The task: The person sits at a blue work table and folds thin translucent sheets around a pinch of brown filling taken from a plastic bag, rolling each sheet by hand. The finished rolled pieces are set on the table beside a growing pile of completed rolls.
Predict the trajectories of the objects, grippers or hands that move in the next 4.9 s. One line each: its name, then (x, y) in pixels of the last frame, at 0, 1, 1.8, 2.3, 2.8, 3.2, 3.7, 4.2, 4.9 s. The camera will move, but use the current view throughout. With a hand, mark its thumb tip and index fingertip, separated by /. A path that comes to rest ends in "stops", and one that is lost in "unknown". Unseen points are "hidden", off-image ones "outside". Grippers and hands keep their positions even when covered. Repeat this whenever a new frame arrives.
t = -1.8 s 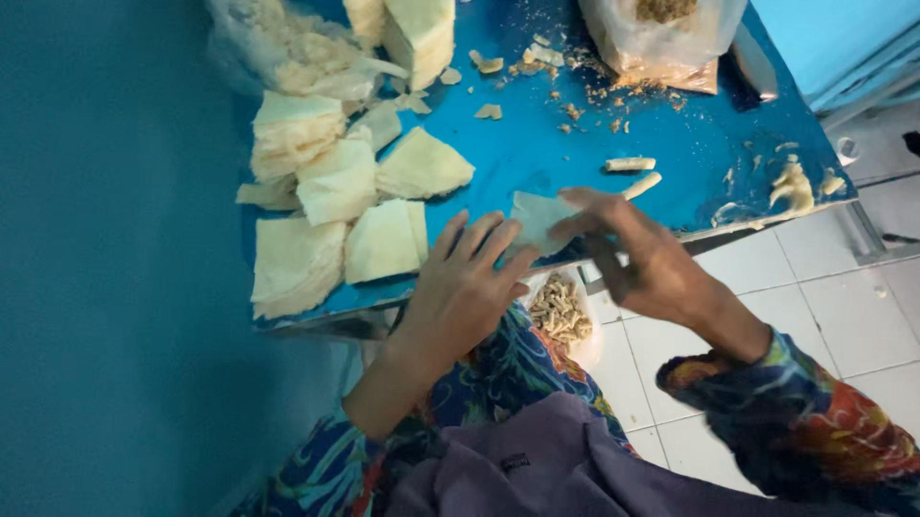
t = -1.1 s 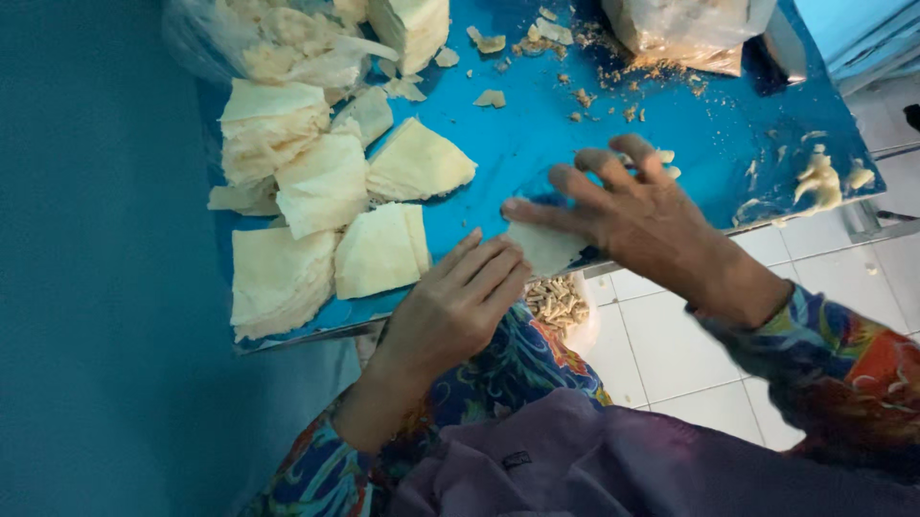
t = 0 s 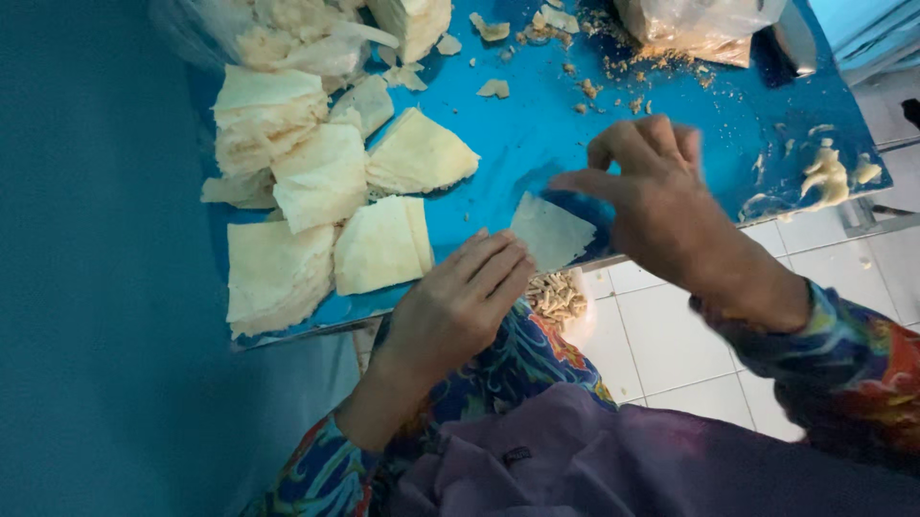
thin translucent pastry wrapper: (551, 233) (541, 243) (541, 243) (541, 243) (525, 267) (525, 269) (535, 252) (543, 245) (535, 225)
left hand: (509, 291)/(525, 260) (506, 291)/(510, 266) (518, 269)/(500, 243) (511, 272)/(493, 268) (509, 263)/(492, 262) (496, 275)/(491, 262) (509, 282)/(511, 251) (531, 285)/(537, 249) (528, 258)/(533, 240)
right hand: (607, 194)/(551, 182) (776, 43)/(753, 26) unknown

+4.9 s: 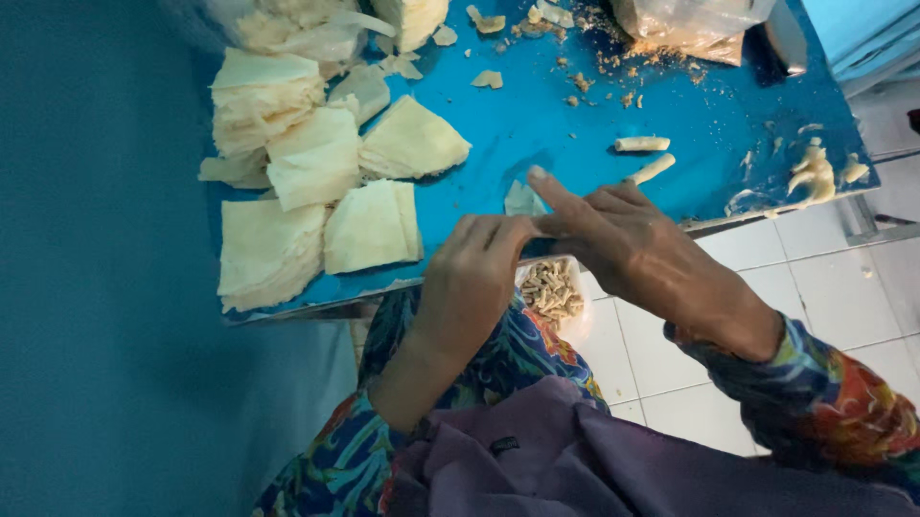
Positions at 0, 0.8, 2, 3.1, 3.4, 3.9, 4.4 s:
thin translucent pastry wrapper: (526, 208) (529, 216) hidden hidden (627, 171) stops
thin translucent pastry wrapper: hidden hidden hidden (414, 128) outside (538, 213) (538, 213)
left hand: (520, 245)/(524, 228) (526, 216)/(514, 216) (517, 214)/(498, 145) (410, 143)/(387, 122) (413, 145)/(387, 109) (514, 264)/(513, 246) (523, 269)/(515, 228)
right hand: (582, 253)/(546, 174) (531, 220)/(517, 101) (552, 232)/(516, 156) (441, 109)/(431, 20) (555, 34)/outside (630, 191)/(595, 119) (865, 247)/(808, 203)

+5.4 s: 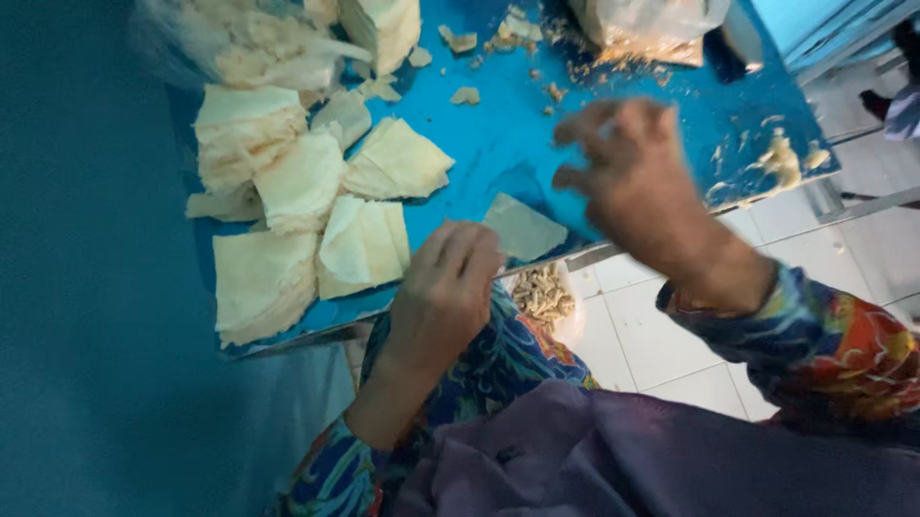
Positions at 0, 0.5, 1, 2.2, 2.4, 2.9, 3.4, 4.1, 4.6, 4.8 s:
thin translucent pastry wrapper: (522, 230) (522, 230) (522, 230) (526, 228) (516, 226) (512, 214) (510, 206) (512, 202) (502, 199) (498, 198)
left hand: (501, 261)/(493, 238) (486, 246)/(488, 231) (488, 258)/(490, 247) (499, 264)/(498, 238) (497, 276)/(513, 244) (504, 241)/(503, 236) (500, 250)/(502, 237) (487, 240)/(490, 230) (516, 246)/(498, 192) (487, 196)/(457, 141)

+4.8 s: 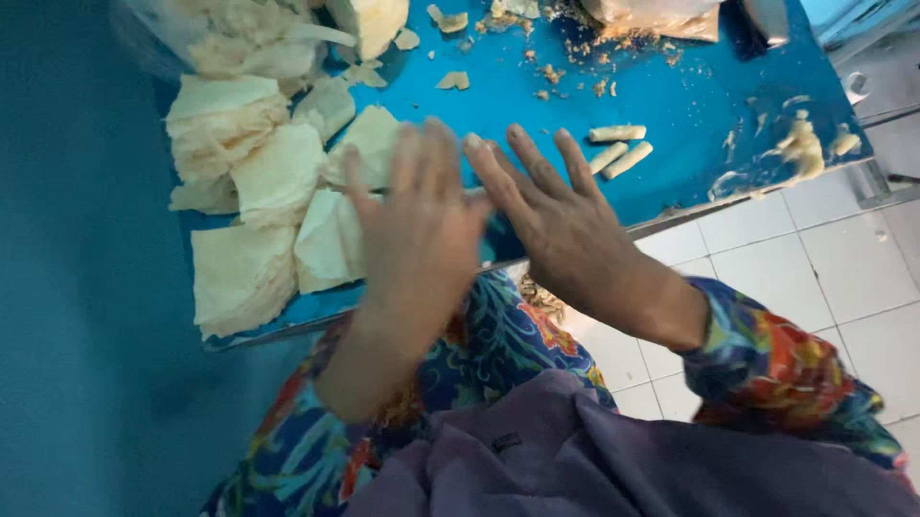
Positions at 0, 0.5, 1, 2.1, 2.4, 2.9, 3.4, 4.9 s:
thin translucent pastry wrapper: (474, 194) (615, 137) stops
thin translucent pastry wrapper: hidden hidden (368, 106) (482, 163) (469, 176) (473, 192) (492, 201) (522, 191)
left hand: (477, 188)/(444, 130) (378, 143)/(373, 151) (347, 115)/(340, 109) (461, 189)/(463, 176) (456, 197)/(459, 189) (450, 209)/(454, 201) (471, 205)/(459, 190) (502, 198)/(503, 182)
right hand: (535, 217)/(485, 147) (644, 132)/(648, 51) (395, 100)/outside (493, 201)/(551, 97) (492, 201)/(547, 103) (505, 203)/(556, 109) (528, 193)/(543, 119) (835, 202)/(789, 159)

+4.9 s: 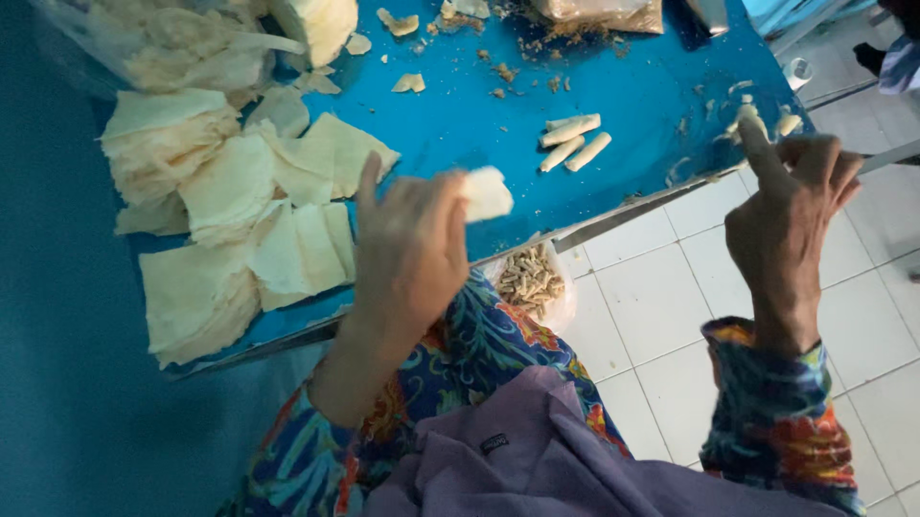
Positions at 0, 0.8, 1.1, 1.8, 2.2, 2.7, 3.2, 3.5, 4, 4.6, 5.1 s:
thin translucent pastry wrapper: (484, 194) (472, 203) (461, 206) (464, 219) (458, 225) stops
left hand: (465, 202)/(464, 186) (452, 226)/(462, 225) (447, 233)/(455, 228) (459, 281)/(469, 244) (453, 294)/(464, 250) (459, 297)/(461, 257) (457, 298)/(461, 259) (453, 284)/(457, 252) (446, 286)/(449, 264) (439, 248)/(419, 256) (422, 247)/(419, 260)
right hand: (784, 187)/(739, 148) (696, 194)/(676, 173) (511, 195)/(482, 152) (519, 222)/(460, 194) (516, 184)/(463, 167) (506, 191)/(454, 170) (518, 188)/(454, 175) (599, 110)/(544, 96) unknown

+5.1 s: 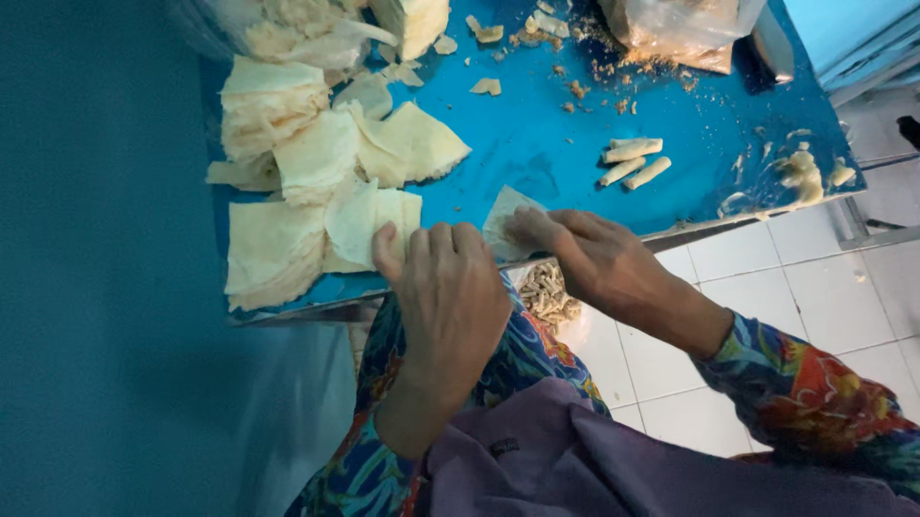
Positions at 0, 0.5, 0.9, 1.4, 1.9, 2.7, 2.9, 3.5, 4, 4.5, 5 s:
thin translucent pastry wrapper: (509, 224) (521, 223) (525, 221) (523, 222) (516, 217) (511, 202) (514, 217) (512, 211) (562, 197) (617, 181) (649, 193)
thin pale pastry wrapper: (378, 146) (378, 146) (378, 146) (378, 146) (378, 146) (378, 146) (378, 146) (378, 146) (378, 146) (349, 115) (400, 104)
left hand: (476, 240)/(472, 252) (497, 237)/(488, 240) (490, 259)/(509, 226) (497, 262)/(514, 245) (504, 244)/(510, 238) (503, 228)/(507, 226) (495, 209)/(496, 212) (491, 220)/(494, 205) (508, 224)/(491, 166) (388, 150)/(392, 153) (391, 67)/(393, 75)
right hand: (551, 255)/(519, 213) (554, 216)/(542, 152) (570, 225)/(532, 151) (558, 230)/(545, 150) (543, 242)/(527, 166) (545, 231)/(515, 158) (522, 218)/(500, 107) (522, 219)/(511, 118) (542, 231)/(501, 160) (611, 197)/(656, 107) (628, 174)/(689, 84)

